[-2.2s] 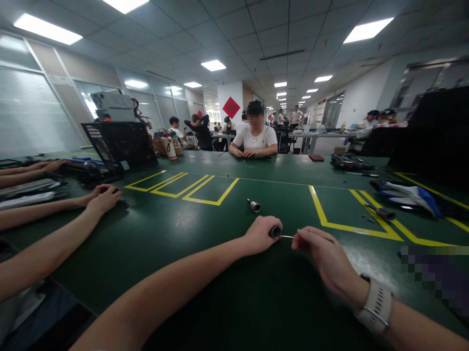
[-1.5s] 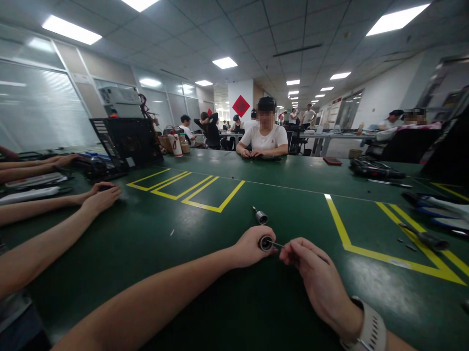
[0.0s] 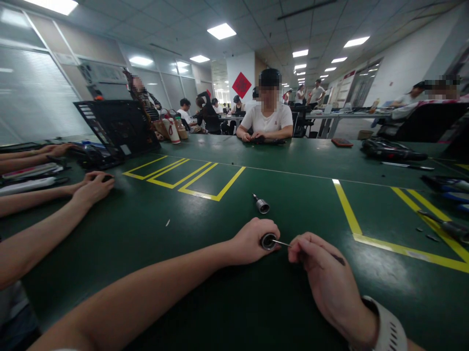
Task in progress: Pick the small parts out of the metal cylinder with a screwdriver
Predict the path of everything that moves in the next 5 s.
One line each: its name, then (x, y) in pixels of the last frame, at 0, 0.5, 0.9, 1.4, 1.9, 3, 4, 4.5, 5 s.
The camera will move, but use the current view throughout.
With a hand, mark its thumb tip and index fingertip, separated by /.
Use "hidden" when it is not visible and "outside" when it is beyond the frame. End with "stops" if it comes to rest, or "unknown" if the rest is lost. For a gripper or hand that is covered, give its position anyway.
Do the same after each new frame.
metal cylinder with shaft: (269, 242) (267, 237) (266, 236) (263, 232) (262, 230) (261, 230) (267, 235) (262, 238) (257, 241)
thin dark-handled screwdriver: (299, 249) (307, 250) (300, 248) (297, 249) (295, 244) (295, 242) (315, 246) (312, 232) (294, 235)
left hand: (280, 249)/(274, 245) (279, 246)/(273, 242) (278, 243)/(272, 240) (275, 237)/(269, 234) (273, 237)/(268, 234) (269, 234)/(267, 235) (283, 237)/(275, 239) (293, 270)/(277, 261) (273, 234)/(267, 223)
right hand: (297, 237)/(294, 254) (305, 237)/(305, 251) (295, 239)/(290, 252) (291, 241)/(283, 249) (294, 235)/(286, 243) (293, 235)/(284, 242) (320, 225)/(329, 248) (320, 222)/(322, 232) (275, 251)/(276, 236)

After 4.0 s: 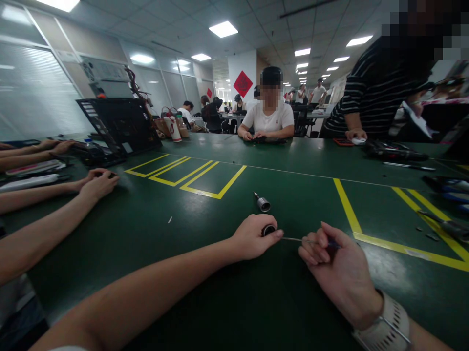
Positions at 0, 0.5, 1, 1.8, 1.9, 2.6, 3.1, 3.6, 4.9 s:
metal cylinder with shaft: (268, 231) (264, 233) (259, 235) (345, 212) (360, 213) (367, 219) (364, 230) stops
metal cylinder with shaft: (263, 204) (263, 204) (263, 204) (270, 205) (274, 214) (273, 255) (273, 251) (268, 234) (268, 251)
thin dark-handled screwdriver: (315, 243) (312, 229) (295, 232) (350, 205) (364, 206) (375, 207) (375, 206) (323, 249) (307, 259)
left hand: (283, 234)/(275, 237) (293, 266)/(278, 258) (274, 230)/(268, 220) (275, 211)/(275, 207) (277, 220)/(277, 216) (285, 271)/(286, 246) (277, 264)/(288, 245) (281, 251)/(274, 228) (281, 258)/(275, 252)
right hand: (320, 222)/(329, 245) (320, 220)/(322, 229) (275, 248)/(277, 233) (343, 217)/(335, 215) (355, 218)/(347, 214) (363, 219)/(360, 208) (362, 211)/(364, 193) (326, 220)/(324, 258) (302, 236)/(301, 268)

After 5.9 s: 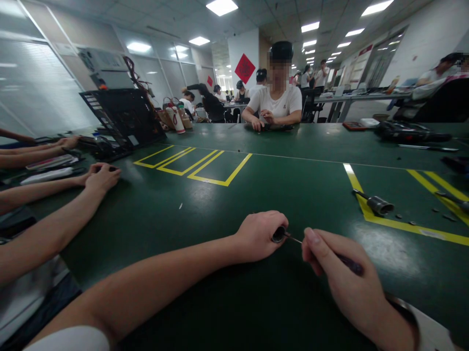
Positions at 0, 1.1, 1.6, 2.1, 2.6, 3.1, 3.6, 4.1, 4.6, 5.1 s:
thin dark-handled screwdriver: (322, 253) (319, 235) (320, 239) (323, 237) (319, 233) (321, 241) (320, 233) (321, 239) (325, 236) (319, 233)
right hand: (305, 230)/(311, 266) (314, 211)/(317, 242) (308, 217)/(311, 252) (314, 214)/(315, 246) (314, 210)/(317, 241) (306, 218)/(312, 255) (317, 210)/(320, 241) (310, 217)/(314, 253) (318, 214)/(319, 249) (312, 211)/(316, 244)

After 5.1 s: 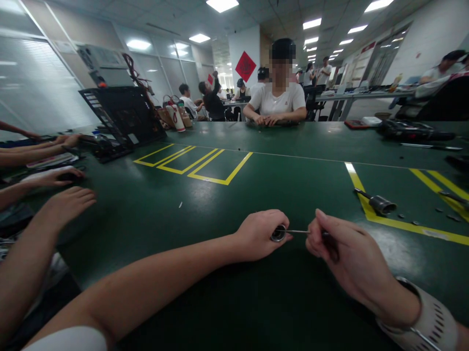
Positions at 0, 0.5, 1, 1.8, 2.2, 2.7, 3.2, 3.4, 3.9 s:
left hand: (293, 240)/(285, 233) (295, 242)/(284, 235) (289, 235)/(284, 230) (285, 232)/(281, 228) (289, 237)/(284, 234) (292, 239)/(285, 234) (290, 236)/(284, 232) (291, 238)/(284, 232) (294, 244)/(284, 232)
right hand: (313, 211)/(317, 244) (313, 214)/(316, 249) (302, 228)/(306, 255) (309, 225)/(304, 239) (310, 223)/(306, 233) (309, 226)/(304, 239) (311, 226)/(307, 233) (312, 223)/(308, 231) (313, 220)/(312, 229)

